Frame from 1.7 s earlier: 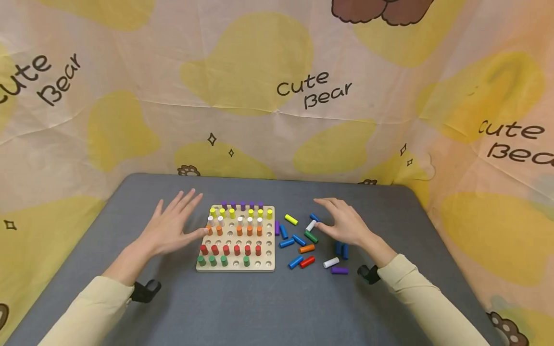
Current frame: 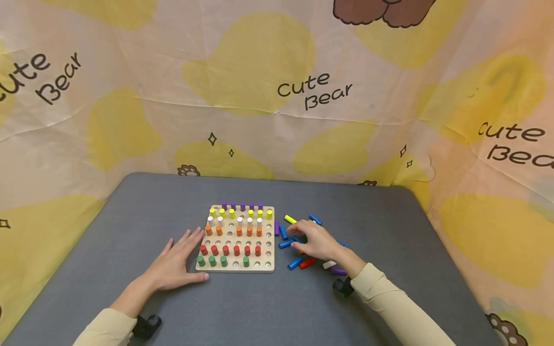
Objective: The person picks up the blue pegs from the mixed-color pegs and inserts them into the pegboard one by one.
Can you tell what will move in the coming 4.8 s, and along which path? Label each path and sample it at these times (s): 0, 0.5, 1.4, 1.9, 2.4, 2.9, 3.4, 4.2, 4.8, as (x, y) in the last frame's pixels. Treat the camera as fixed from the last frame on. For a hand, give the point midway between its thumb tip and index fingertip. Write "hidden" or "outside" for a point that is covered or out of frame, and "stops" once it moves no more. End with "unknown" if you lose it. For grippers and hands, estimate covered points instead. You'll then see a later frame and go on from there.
blue peg: (287, 243) (287, 243) (284, 244) (284, 245) (285, 241) (282, 235) (272, 231) (253, 228) (237, 229)
right hand: (286, 239) (282, 242) (278, 246) (278, 247) (278, 244) (275, 238) (266, 232) (247, 230) (231, 232)

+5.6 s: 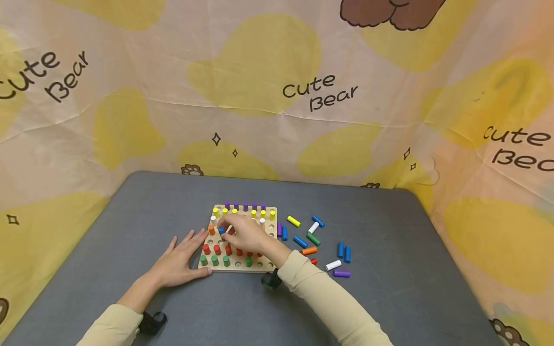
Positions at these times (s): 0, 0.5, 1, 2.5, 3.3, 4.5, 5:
blue peg: (222, 230) (214, 232) (210, 234) (209, 238) stops
right hand: (216, 233) (208, 235) (204, 236) (203, 238) (208, 232) (261, 213) (273, 220)

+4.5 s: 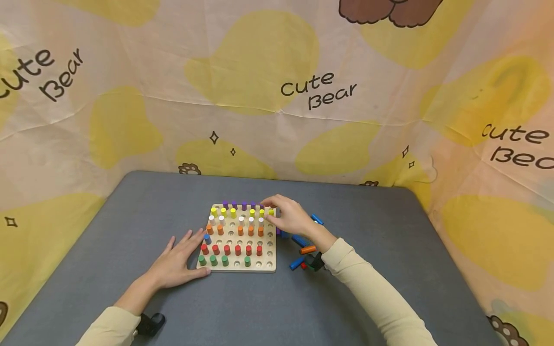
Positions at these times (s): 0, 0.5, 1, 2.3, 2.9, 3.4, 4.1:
blue peg: (284, 235) (284, 235) (284, 235) (284, 231) (284, 226) (279, 219) (270, 213)
right hand: (259, 212) (272, 219) (277, 224) (278, 232) (279, 227) (273, 220) (265, 214)

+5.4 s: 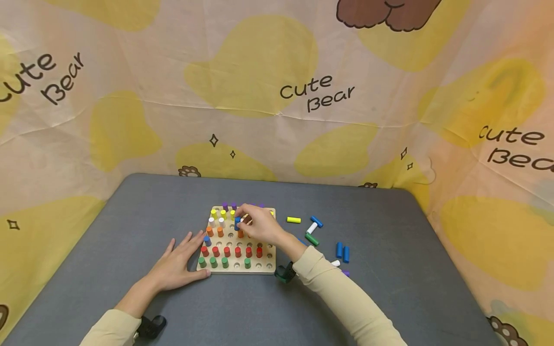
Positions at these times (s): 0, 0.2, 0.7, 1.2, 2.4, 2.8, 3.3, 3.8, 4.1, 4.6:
blue peg: (237, 223) (233, 225) (224, 229) (218, 236) (218, 240) stops
right hand: (233, 222) (228, 223) (218, 228) (213, 235) (212, 239) (212, 239) (216, 232) (232, 227) (245, 227) (262, 237)

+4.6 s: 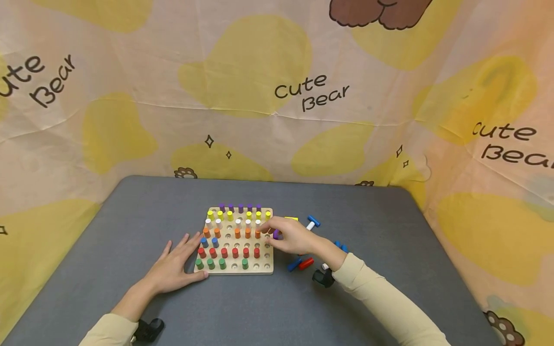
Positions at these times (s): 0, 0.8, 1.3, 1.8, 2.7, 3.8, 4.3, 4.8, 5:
blue peg: (294, 264) (294, 264) (294, 264) (294, 263) (290, 258) (273, 235) (262, 230) (250, 229) (245, 230)
right hand: (259, 238) (276, 257) (282, 264) (287, 266) (283, 261) (266, 238) (256, 233) (244, 232) (239, 232)

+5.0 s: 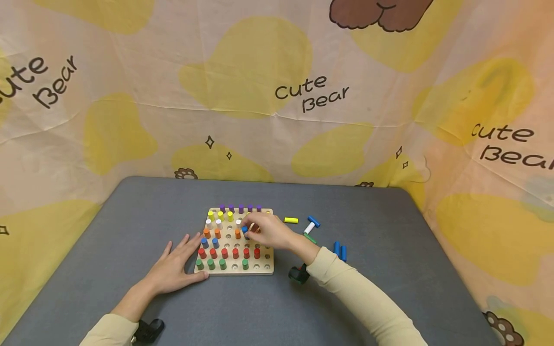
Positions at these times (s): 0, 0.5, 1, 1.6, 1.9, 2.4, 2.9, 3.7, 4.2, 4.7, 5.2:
blue peg: (245, 230) (235, 232) (229, 235) (225, 239) stops
right hand: (239, 232) (229, 234) (223, 236) (219, 239) (219, 241) (219, 242) (219, 240) (232, 230) (259, 218) (278, 227) (289, 240)

